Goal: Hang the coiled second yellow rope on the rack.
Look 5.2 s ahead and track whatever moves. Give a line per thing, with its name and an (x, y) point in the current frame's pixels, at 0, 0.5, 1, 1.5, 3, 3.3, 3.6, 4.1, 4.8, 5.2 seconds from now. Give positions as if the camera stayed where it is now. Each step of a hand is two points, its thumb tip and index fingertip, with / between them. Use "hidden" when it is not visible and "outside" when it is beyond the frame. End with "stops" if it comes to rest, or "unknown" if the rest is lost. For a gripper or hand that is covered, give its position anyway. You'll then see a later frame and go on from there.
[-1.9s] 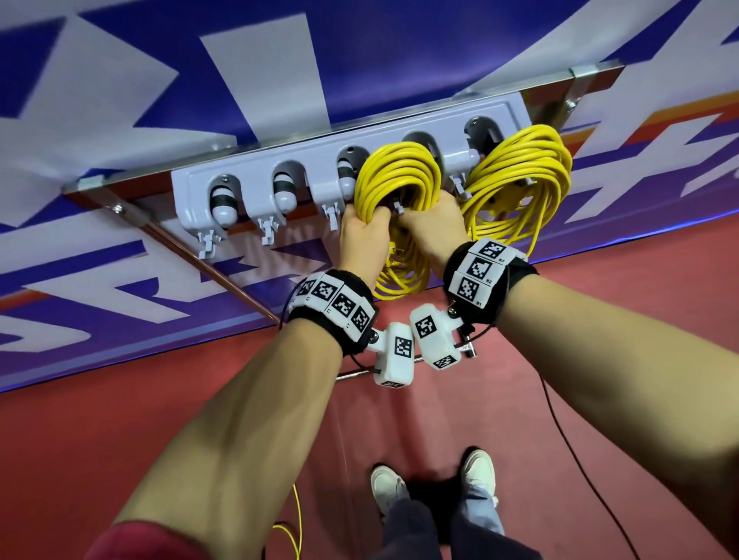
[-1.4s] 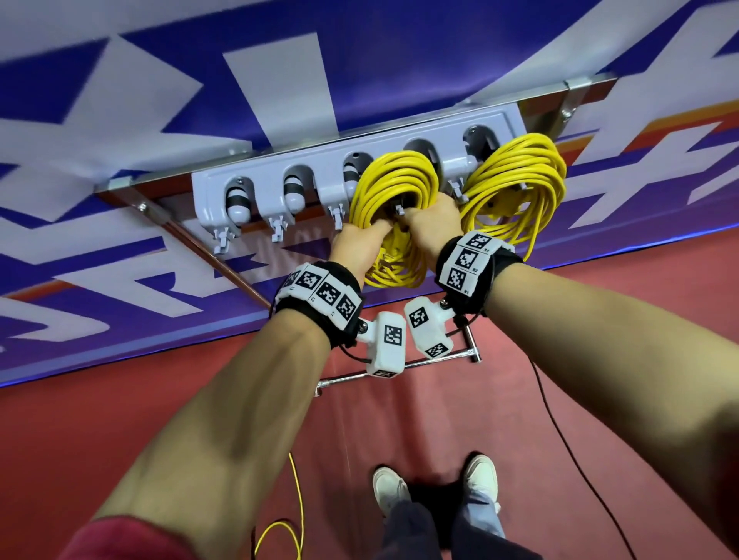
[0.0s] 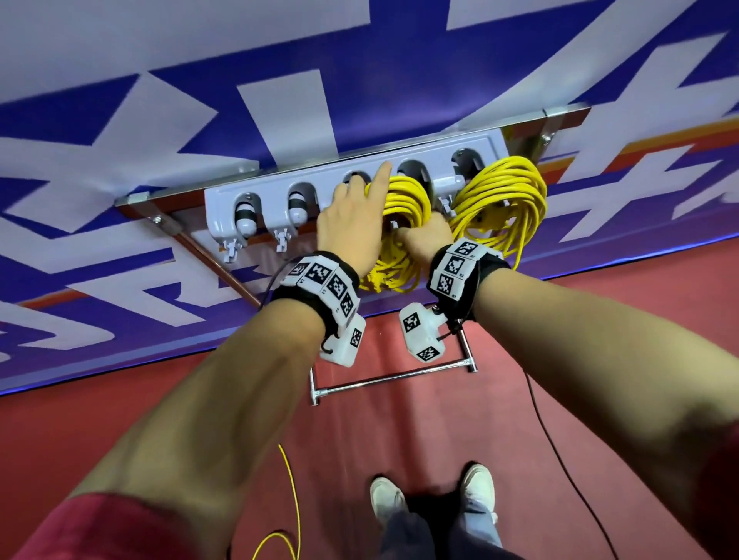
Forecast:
coiled yellow cord: (500, 208) (500, 208) (500, 208) (489, 221) (489, 223) (490, 224) (507, 201) stops
left hand: (365, 218)/(380, 162) (366, 219)/(378, 164) (367, 217)/(378, 170) (369, 220)/(377, 174) (369, 220)/(378, 177) (368, 219)/(378, 177) (370, 224)/(375, 179) (375, 227)/(385, 184) (374, 235)/(367, 206) (378, 207)/(372, 209)
right hand: (395, 232)/(407, 227) (394, 241)/(422, 231) (432, 246)/(436, 245) (499, 225)/(487, 211) (519, 203)/(512, 202) (481, 198)/(476, 182) (404, 221)/(390, 171) (417, 217)/(402, 189) (403, 222)/(403, 192) (401, 220)/(404, 194)

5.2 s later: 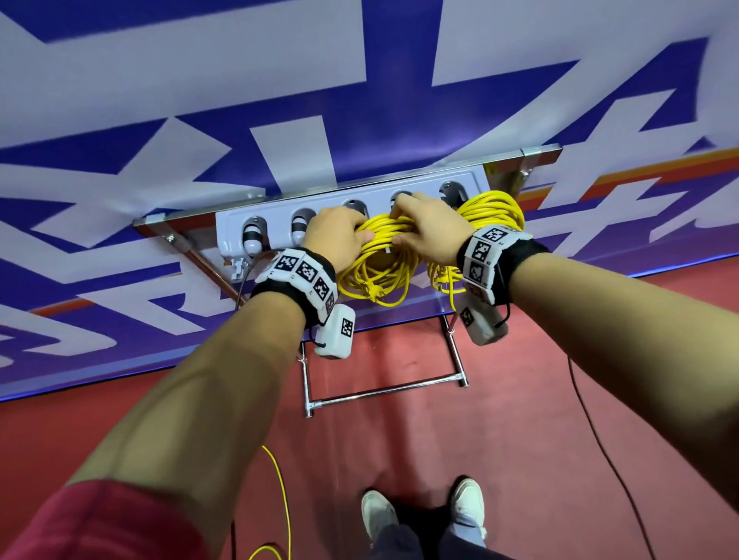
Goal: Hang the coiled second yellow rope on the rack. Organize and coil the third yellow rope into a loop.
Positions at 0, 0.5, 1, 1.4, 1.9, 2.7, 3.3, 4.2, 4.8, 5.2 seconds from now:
left hand: (371, 231)/(366, 231) (378, 241)/(364, 236) (369, 252)/(362, 222) (351, 205)/(331, 163) (442, 356)/(376, 283) unknown
right hand: (391, 243)/(394, 220) (392, 246)/(394, 218) (403, 245)/(398, 216) (409, 208)/(413, 162) (619, 407)/(598, 282) unknown

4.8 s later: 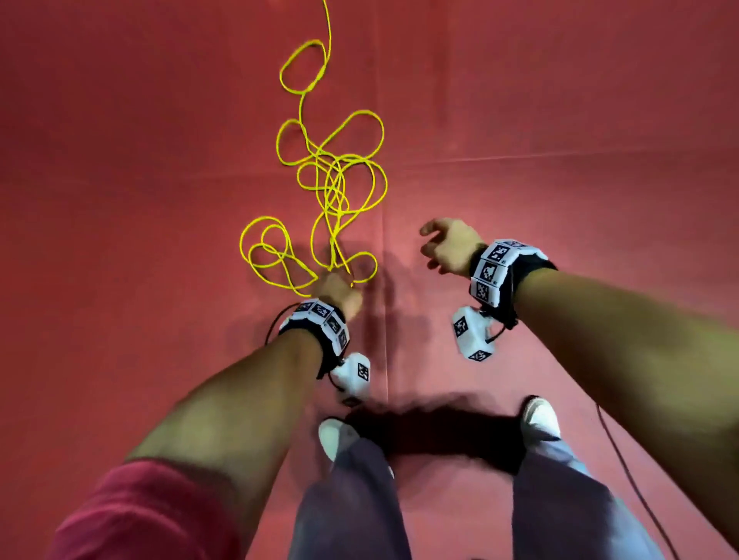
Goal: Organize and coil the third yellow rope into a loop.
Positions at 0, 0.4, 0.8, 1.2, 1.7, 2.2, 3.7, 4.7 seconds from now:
long loose yellow cord: (327, 191) (327, 191) (327, 191) (337, 245) (368, 271) (403, 304) (422, 396) (436, 425)
left hand: (358, 287)/(350, 286) (366, 332)/(362, 327) (358, 346)/(358, 345) (346, 334)/(339, 328) (412, 357)/(408, 355) (470, 371)/(479, 368) (462, 397)/(467, 403) (474, 402)/(485, 411)
right hand: (430, 250)/(421, 237) (439, 324)/(430, 316) (409, 337)/(405, 332) (419, 316)/(414, 315) (442, 339)/(440, 337) (468, 348)/(472, 352) (480, 405)/(475, 406) (506, 438)/(499, 442)

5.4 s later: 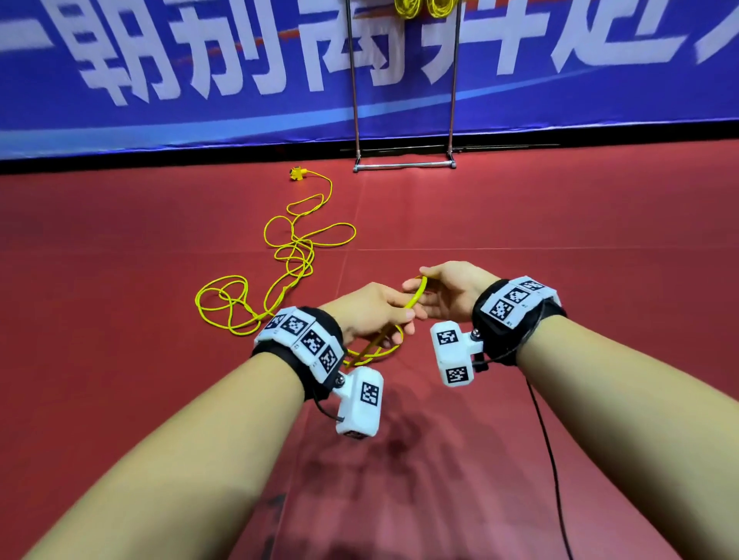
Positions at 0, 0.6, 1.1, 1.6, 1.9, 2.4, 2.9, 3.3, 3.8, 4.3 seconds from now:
long loose yellow cord: (294, 271) (302, 275) (299, 281) (309, 280) (297, 277) (298, 279) (308, 280) (306, 282) (305, 287) (310, 289)
left hand: (407, 317)/(422, 319) (337, 264)/(352, 270) (410, 303)/(424, 311) (376, 284)/(380, 296) (336, 252)/(350, 266) (406, 301)/(418, 300) (355, 315)/(349, 283) (368, 320)/(354, 289) (363, 305)/(354, 296) (347, 325)/(348, 317)
right hand: (420, 272)/(406, 287) (395, 313)/(373, 308) (416, 251)/(402, 281) (419, 273)/(396, 256) (410, 332)/(382, 325) (406, 266)/(405, 273) (416, 259)/(393, 260) (394, 263)/(367, 263) (383, 269)/(359, 274) (437, 265)/(428, 264)

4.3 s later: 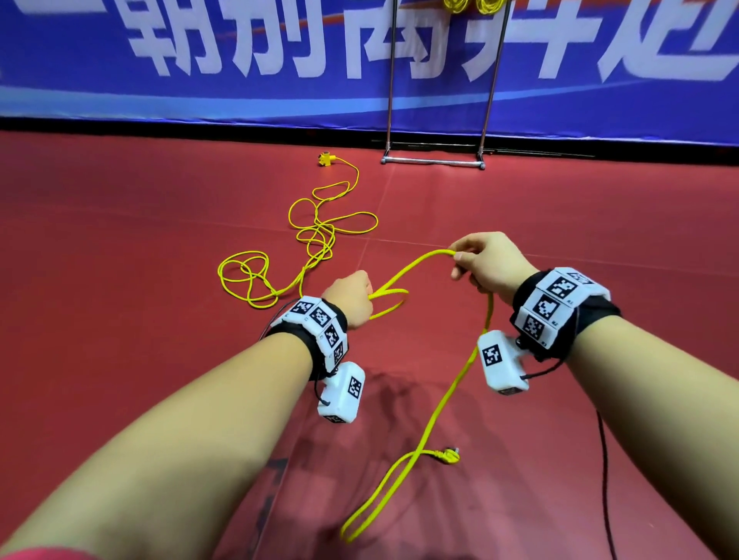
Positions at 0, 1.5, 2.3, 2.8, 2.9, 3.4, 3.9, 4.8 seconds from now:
long loose yellow cord: (335, 266) (327, 266) (347, 281) (347, 285) (348, 280) (332, 271) (354, 279) (349, 292)
left hand: (366, 305)/(368, 297) (411, 265)/(417, 265) (329, 245)/(334, 232) (372, 240)/(364, 255) (334, 227)/(334, 243) (409, 282)/(406, 291) (329, 242)/(335, 254) (359, 260)/(334, 274)
right hand: (460, 255)/(451, 255) (426, 260)/(418, 271) (428, 274)/(423, 288) (441, 272)/(433, 284) (447, 281)/(440, 294) (418, 270)/(414, 277) (437, 282)/(433, 292) (455, 294)/(453, 300)

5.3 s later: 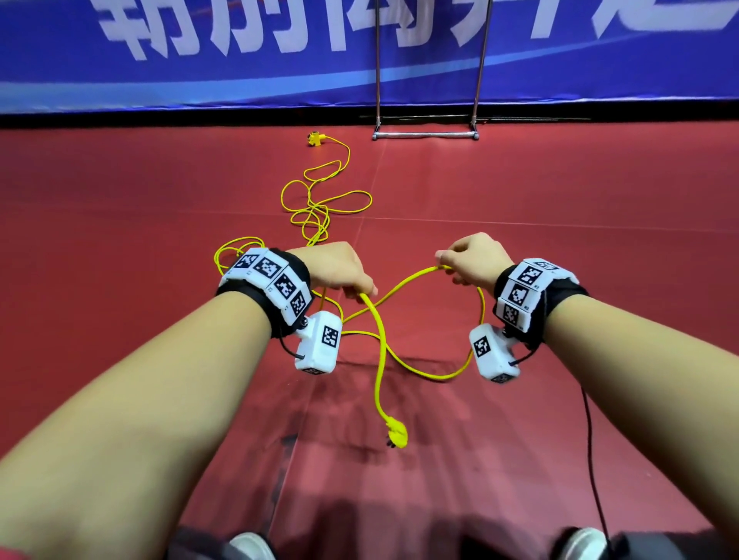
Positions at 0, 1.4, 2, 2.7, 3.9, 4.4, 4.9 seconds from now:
long loose yellow cord: (344, 277) (342, 265) (342, 269) (357, 268) (368, 248) (374, 254) (375, 263)
left hand: (375, 293)/(358, 297) (365, 266)/(358, 281) (342, 251)/(354, 238) (393, 237)/(416, 223) (422, 224)/(435, 218) (409, 236)/(418, 244) (393, 244)/(396, 239)
right hand: (436, 254)/(442, 269) (410, 257)/(417, 272) (472, 306)/(458, 300) (447, 233)/(427, 258) (443, 184)/(433, 215) (450, 229)/(437, 229) (437, 256)/(423, 266)

